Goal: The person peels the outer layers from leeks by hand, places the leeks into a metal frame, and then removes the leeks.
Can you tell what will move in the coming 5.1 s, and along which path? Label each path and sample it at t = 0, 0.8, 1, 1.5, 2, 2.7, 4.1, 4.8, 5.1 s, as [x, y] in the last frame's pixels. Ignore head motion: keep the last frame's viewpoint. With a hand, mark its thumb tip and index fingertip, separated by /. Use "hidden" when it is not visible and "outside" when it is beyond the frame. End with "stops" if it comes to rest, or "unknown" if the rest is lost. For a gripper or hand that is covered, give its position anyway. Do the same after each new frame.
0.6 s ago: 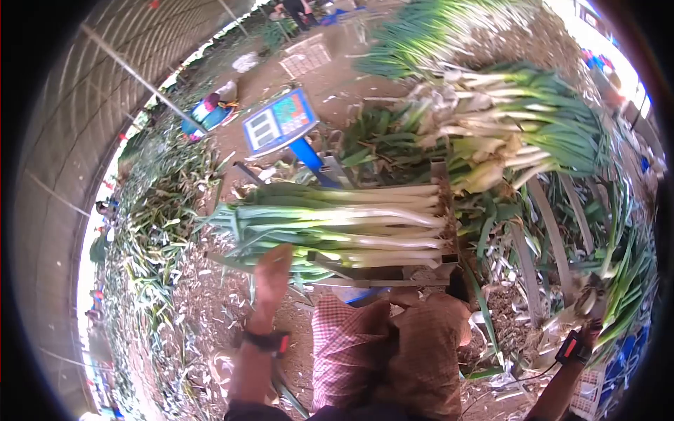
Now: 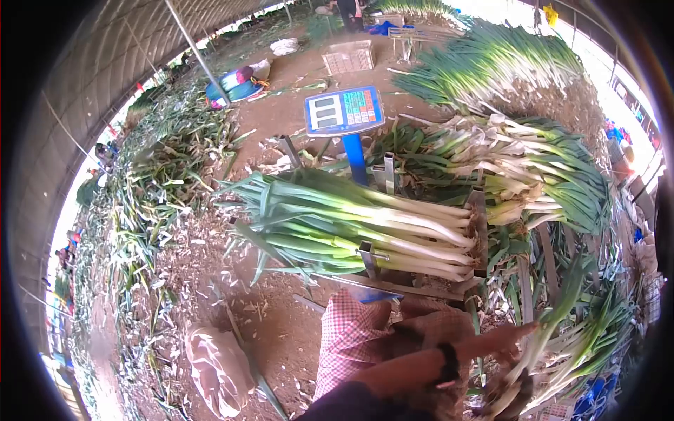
small bunch of leeks: [546, 332] [547, 330] [558, 317] [485, 207] [357, 196] [368, 215] [374, 217] [375, 220] [381, 225]
left hand: [532, 329]/[525, 343] [564, 336]/[561, 341] [573, 310]/[575, 310] [462, 176]/[474, 159] [300, 175]/[311, 179] [343, 213]/[335, 220] [356, 213]/[356, 207] [357, 217]/[357, 207] [360, 220]/[360, 208]
right hand: [527, 375]/[513, 362] [527, 420]/[518, 407] outside/[506, 418] [520, 342]/[547, 302] [430, 230]/[427, 212] [432, 243]/[431, 240] [419, 245]/[419, 236] [428, 234]/[429, 219] [426, 257]/[427, 253]

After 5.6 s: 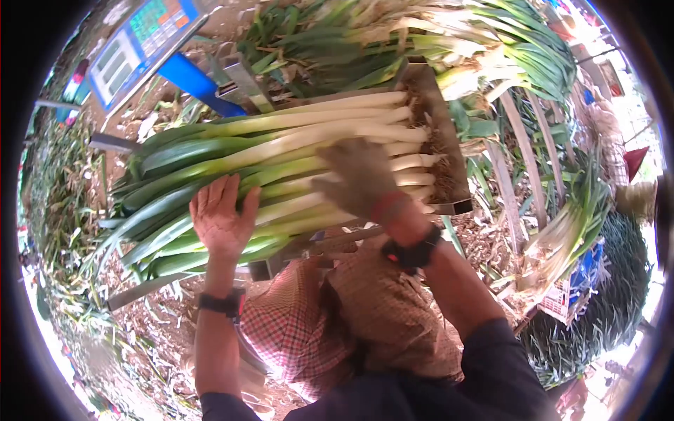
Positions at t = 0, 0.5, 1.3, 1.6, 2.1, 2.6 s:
small bunch of leeks: [279, 187] [262, 197] [199, 260] stops
long metal knife: [255, 272] [255, 272] [255, 272] [265, 273] [283, 274] [268, 282]
left hand: [252, 190]/[237, 177] [207, 195]/[199, 180] [295, 373]/[292, 369] [242, 394]/[237, 387] [235, 384]/[230, 376] [217, 377]/[217, 370]
right hand: [319, 173]/[328, 161] [329, 159]/[335, 157] [421, 240]/[414, 225] [304, 365]/[301, 352] [325, 273]/[326, 264] [316, 293]/[315, 288]

